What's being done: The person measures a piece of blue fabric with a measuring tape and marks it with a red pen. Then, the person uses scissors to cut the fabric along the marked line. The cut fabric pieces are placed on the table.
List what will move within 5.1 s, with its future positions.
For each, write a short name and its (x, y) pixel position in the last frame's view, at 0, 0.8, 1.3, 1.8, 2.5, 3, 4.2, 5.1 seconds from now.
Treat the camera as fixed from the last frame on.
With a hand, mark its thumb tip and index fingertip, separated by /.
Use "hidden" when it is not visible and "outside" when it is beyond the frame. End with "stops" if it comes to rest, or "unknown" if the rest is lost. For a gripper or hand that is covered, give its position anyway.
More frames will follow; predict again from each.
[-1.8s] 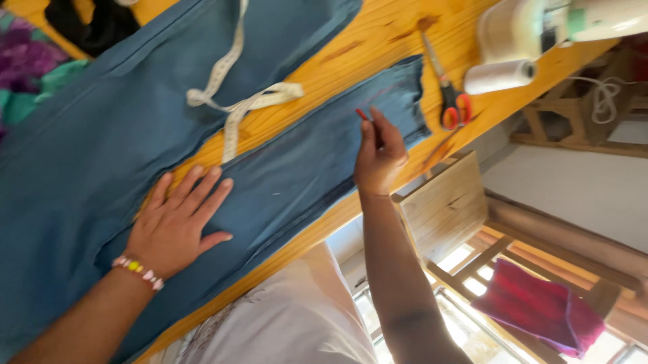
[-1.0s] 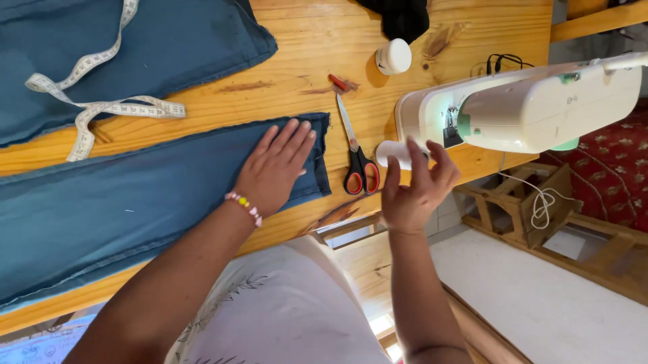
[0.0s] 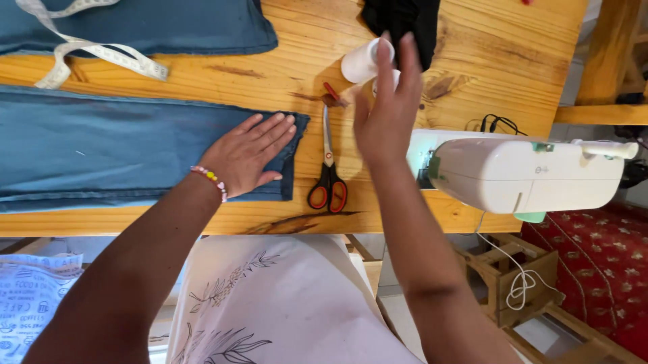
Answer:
white and green sewing machine: (511, 172) (513, 142) (512, 124) stops
blue fabric trousers: (81, 152) (81, 152) (81, 152) (64, 166) (62, 168) (90, 169) (152, 179) (172, 179)
left hand: (280, 175)/(295, 129) (275, 177)/(291, 132) (279, 177)/(290, 130) (277, 171)/(288, 129) (277, 171)/(288, 127) (283, 180)/(293, 130) (299, 176)/(292, 155) (295, 155)/(296, 146)
right hand: (366, 85)/(386, 43) (383, 129)/(395, 107) (379, 111)/(391, 91) (301, 133)/(302, 126) (291, 141)/(298, 137) (303, 139)/(309, 141) (313, 126)/(289, 129) (322, 133)/(295, 129)

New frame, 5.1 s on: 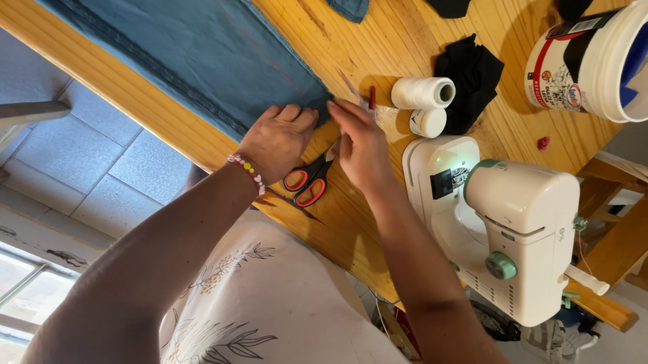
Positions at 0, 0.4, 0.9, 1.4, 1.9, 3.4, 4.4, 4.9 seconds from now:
black and red scissors: (320, 167) (330, 159) (334, 202) (348, 215) (368, 190) (362, 174) (348, 151) (349, 149)
blue fabric trousers: (197, 35) (199, 41) (184, 59) (184, 59) (184, 59) (191, 66) (161, 67) (154, 67)
left hand: (305, 129)/(311, 123) (306, 133)/(312, 119) (349, 190)/(338, 177) (352, 184)/(347, 188) (346, 172)/(342, 151) (307, 118)/(309, 126) (307, 132)/(311, 125) (307, 133)/(313, 125)
right hand: (346, 127)/(328, 104) (313, 161)/(340, 161) (335, 202)/(336, 194) (367, 248)/(354, 235) (379, 225)/(377, 222) (372, 206)/(376, 203) (361, 185)/(363, 178) (363, 185)/(369, 169)

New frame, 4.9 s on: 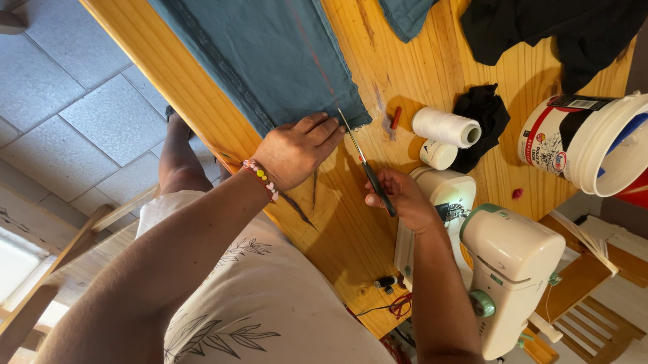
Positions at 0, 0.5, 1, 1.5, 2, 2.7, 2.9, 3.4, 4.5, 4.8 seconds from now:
blue fabric trousers: (258, 45) (255, 41) (252, 39) (252, 38) (233, 30) (240, 30) (239, 30) (233, 22) (228, 24) (224, 20)
right hand: (364, 199)/(371, 185) (360, 195)/(368, 183) (358, 194)/(365, 185) (357, 192)/(365, 183) (359, 191)/(364, 181) (360, 190)/(368, 182) (360, 192)/(367, 181) (358, 190)/(366, 181) (361, 186)/(372, 181) (362, 186)/(374, 182)

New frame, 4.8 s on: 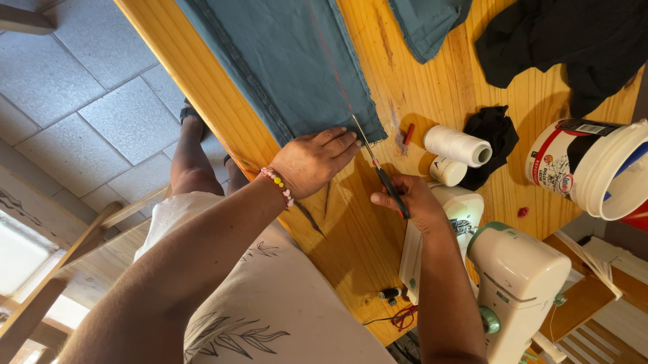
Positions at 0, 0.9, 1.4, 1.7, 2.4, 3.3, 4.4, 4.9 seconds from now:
black and red scissors: (378, 168) (372, 164) (371, 158) (369, 151) (366, 144) (364, 134) (359, 121) (355, 114)
blue fabric trousers: (275, 51) (274, 45) (275, 46) (274, 45) (273, 41) (268, 35) (263, 23) (257, 14)
right hand: (372, 198)/(383, 194) (365, 196)/(376, 194) (363, 189)/(374, 188) (363, 186)/(374, 185) (361, 179)/(373, 177) (360, 170)/(373, 172) (353, 155)/(370, 158) (351, 148)/(366, 152)

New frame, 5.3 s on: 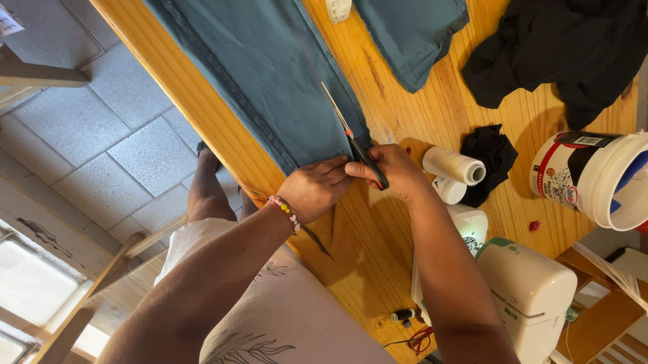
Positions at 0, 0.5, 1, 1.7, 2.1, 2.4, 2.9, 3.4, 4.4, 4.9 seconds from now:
black and red scissors: (350, 136) (345, 128) (345, 129) (342, 120) (338, 113) (337, 112) (333, 105) (328, 96) (320, 77) (314, 65)
blue fabric trousers: (251, 53) (239, 39) (237, 35) (237, 34) (236, 33) (235, 31) (231, 25) (229, 23) (225, 16) (224, 16)
right hand: (347, 169)/(365, 172) (341, 161)/(360, 166) (340, 161)/(359, 167) (339, 153)/(358, 160) (333, 148)/(355, 156) (335, 146)/(356, 154) (327, 138)/(347, 149) (320, 132)/(342, 143) (309, 111)/(332, 125) (304, 101)/(328, 117)

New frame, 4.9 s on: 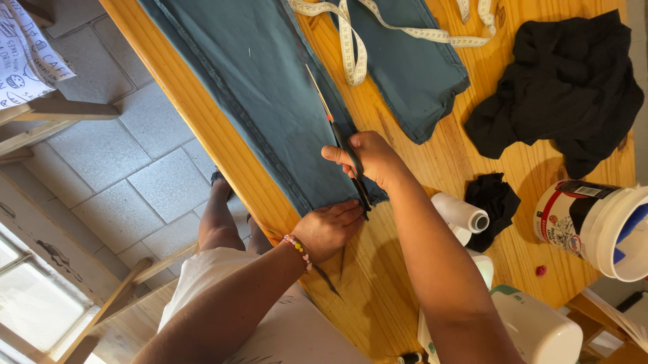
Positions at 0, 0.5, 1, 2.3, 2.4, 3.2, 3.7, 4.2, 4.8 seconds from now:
black and red scissors: (331, 120) (329, 113) (328, 108) (318, 84) (317, 81) (313, 69) (309, 59) (306, 53) (307, 52)
right hand: (321, 151)/(342, 164) (318, 143)/(341, 158) (318, 138)/(340, 152) (305, 113)/(328, 133) (304, 110)/(327, 130) (301, 100)/(327, 119) (297, 89)/(323, 108) (293, 82)/(319, 104) (294, 82)/(323, 103)

